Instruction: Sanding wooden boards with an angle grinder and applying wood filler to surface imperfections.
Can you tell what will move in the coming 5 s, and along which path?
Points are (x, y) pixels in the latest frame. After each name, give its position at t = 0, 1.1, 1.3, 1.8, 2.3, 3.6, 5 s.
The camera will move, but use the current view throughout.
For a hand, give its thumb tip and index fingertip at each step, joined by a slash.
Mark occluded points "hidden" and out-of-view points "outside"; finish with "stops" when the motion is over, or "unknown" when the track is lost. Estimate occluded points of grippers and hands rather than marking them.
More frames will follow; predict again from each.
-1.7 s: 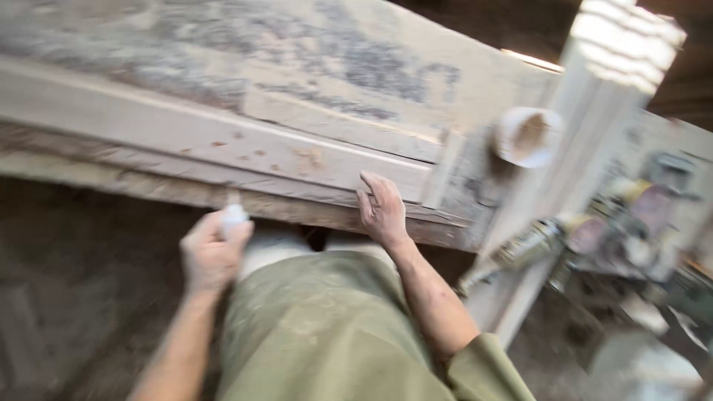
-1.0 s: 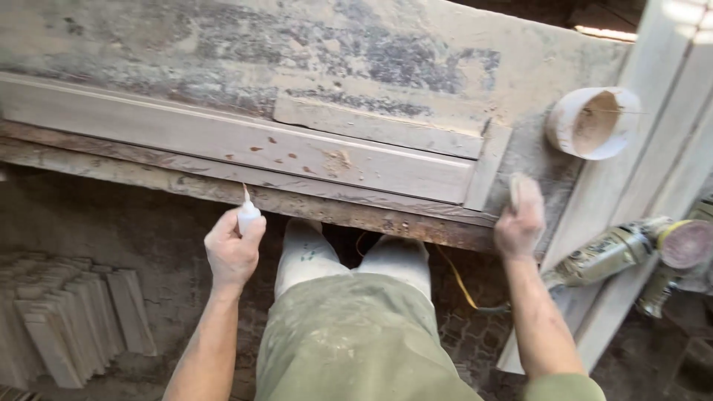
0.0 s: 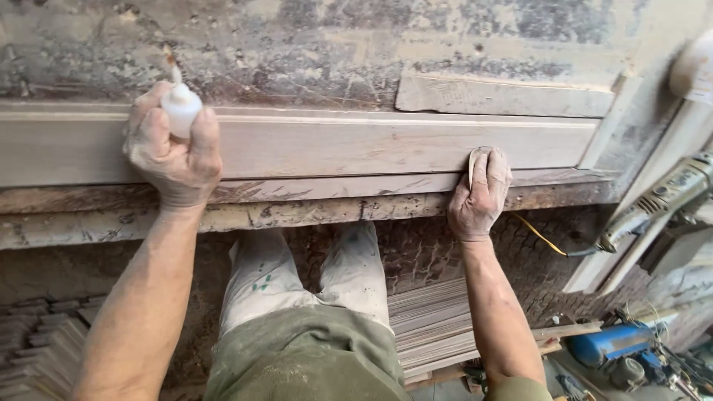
small white glue bottle: (180, 108) (314, 216) (321, 214) (325, 212) (164, 153) (364, 183) (210, 206)
round hand sanding disc: (479, 167) (434, 166) (484, 157) (485, 158) (429, 170) (547, 145) (304, 145)
left hand: (198, 107)/(192, 119) (325, 218)/(313, 217) (336, 214)/(322, 220) (338, 211)/(327, 219) (183, 159)/(184, 162) (372, 183)/(364, 187) (225, 202)/(224, 210)
right hand: (462, 174)/(468, 152) (456, 164)/(431, 144) (473, 172)/(477, 141) (474, 171)/(479, 141) (446, 165)/(440, 147) (524, 154)/(539, 126) (345, 148)/(305, 124)

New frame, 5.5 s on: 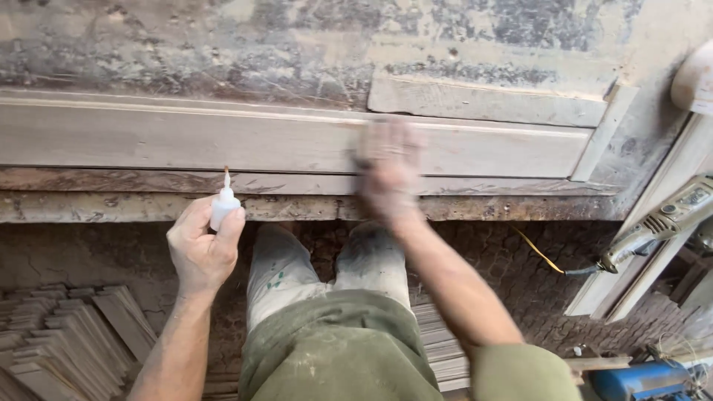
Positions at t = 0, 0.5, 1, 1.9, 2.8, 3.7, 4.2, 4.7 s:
small white glue bottle: (225, 207) (373, 200) (416, 196) (360, 171) (160, 212) (125, 199) (160, 205) (166, 185)
round hand sanding disc: (379, 144) (540, 162) (556, 157) (549, 153) (221, 162) (286, 149) stops
left hand: (241, 203)/(232, 206) (384, 206)/(373, 204) (425, 201)/(406, 207) (368, 174)/(360, 195) (176, 213)/(172, 219) (132, 202)/(133, 205) (167, 209)/(165, 214) (173, 189)/(170, 197)
right hand: (373, 164)/(385, 121) (501, 165)/(517, 141) (515, 169)/(540, 140) (521, 166)/(545, 137) (251, 170)/(238, 140) (300, 170)/(321, 127) stops

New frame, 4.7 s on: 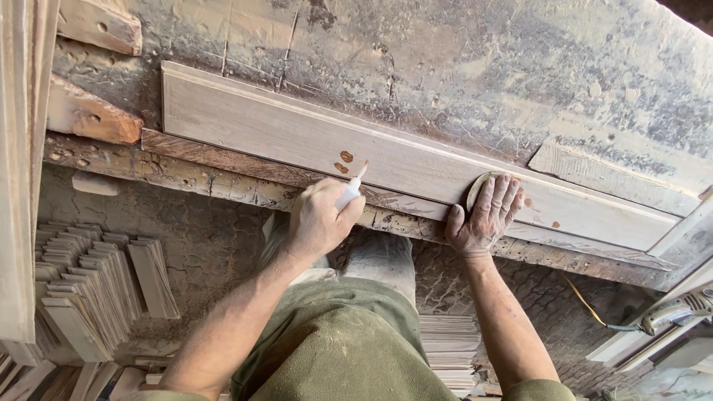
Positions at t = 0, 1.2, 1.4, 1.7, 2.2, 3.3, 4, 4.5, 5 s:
small white glue bottle: (349, 193) (220, 183) (192, 169) (181, 160) (262, 186) (380, 281) (319, 255) (202, 154) (198, 67)
round hand sanding disc: (485, 194) (484, 198) (483, 200) (485, 196) (479, 190) (489, 203) (489, 203) (493, 200) (319, 148)
left hand: (358, 200)/(345, 203) (230, 184)/(227, 199) (205, 167)/(208, 182) (191, 160)/(197, 183) (266, 192)/(269, 202) (390, 284)/(382, 288) (337, 252)/(322, 270) (218, 152)/(201, 179) (209, 67)/(206, 93)
right hand: (453, 205)/(490, 176) (460, 208)/(493, 179) (460, 208)/(493, 179) (461, 208)/(494, 178) (453, 203)/(486, 177) outside (487, 202)/(487, 198) (479, 210)/(491, 186) (342, 160)/(318, 132)

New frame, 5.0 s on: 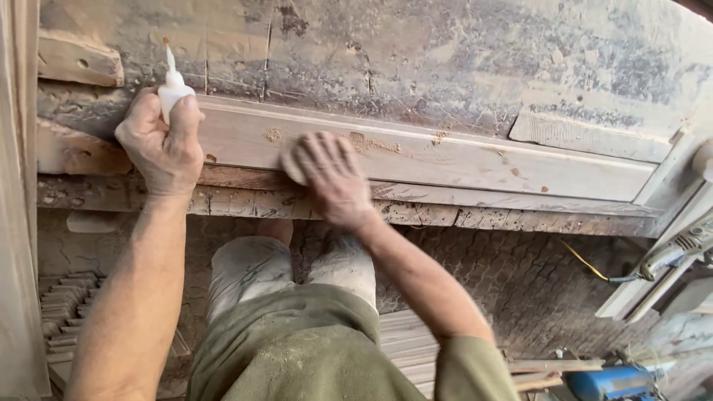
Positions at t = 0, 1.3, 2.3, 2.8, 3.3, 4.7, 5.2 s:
small white glue bottle: (175, 96) (52, 154) (96, 233) (124, 211) (190, 205) (165, 190) (270, 200)
round hand sanding disc: (305, 159) (249, 174) (246, 158) (198, 170) (338, 172) (331, 168) (412, 165)
left hand: (186, 95)/(186, 121) (68, 163)/(89, 181) (115, 237)/(110, 234) (141, 212)/(136, 220) (202, 206)/(197, 213) (181, 197)/(175, 210) (280, 204)/(273, 210)
right hand: (330, 167)/(302, 143) (255, 190)/(230, 165) (256, 187)/(241, 146) (212, 188)/(188, 165) (341, 183)/(324, 163) (328, 186)/(323, 163) (413, 149)/(411, 148)

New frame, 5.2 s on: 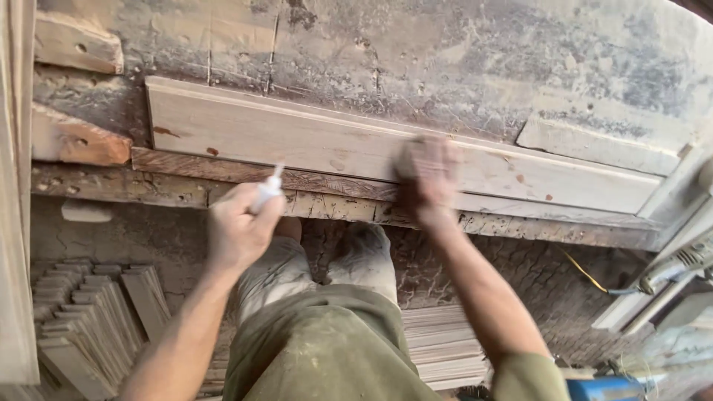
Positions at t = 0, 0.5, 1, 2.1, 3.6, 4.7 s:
small white glue bottle: (267, 193) (330, 189) (336, 207) (312, 200) (457, 206) (327, 173)
round hand sanding disc: (416, 163) (517, 170) (516, 170) (351, 159) (603, 179) (462, 154)
left hand: (278, 198)/(270, 203) (346, 190)/(335, 198) (347, 209)/(339, 220) (324, 210)/(318, 214) (474, 214)/(456, 220) (334, 181)/(327, 193)
right hand: (416, 147)/(415, 145) (497, 182)/(516, 154) (500, 182)/(517, 154) (367, 184)/(351, 149) (583, 188)/(612, 163) (439, 167)/(457, 138)

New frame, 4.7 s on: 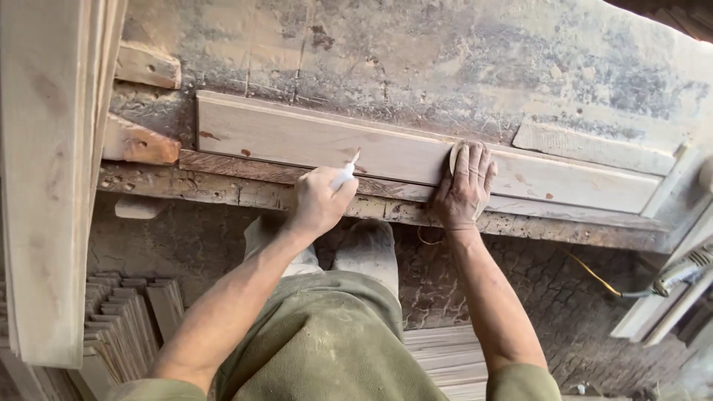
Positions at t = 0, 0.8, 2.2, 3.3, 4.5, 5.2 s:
small white glue bottle: (343, 176) (344, 195) (451, 202) (710, 219) stops
round hand sanding disc: (465, 159) (443, 175) (634, 234) outside stops
angle grinder with sanding pad: (685, 271) (685, 271) (685, 271) (685, 271) (561, 301) (510, 268)
left hand: (349, 179)/(343, 191) (347, 199)/(340, 207) (466, 229)/(469, 202) (576, 263)/(568, 248) (494, 357)/(483, 337) (469, 315)/(453, 308)
right hand: (444, 171)/(459, 145) (421, 191)/(437, 164) (645, 246)/(643, 232) outside (576, 327)/(541, 278) (510, 295)/(491, 270)

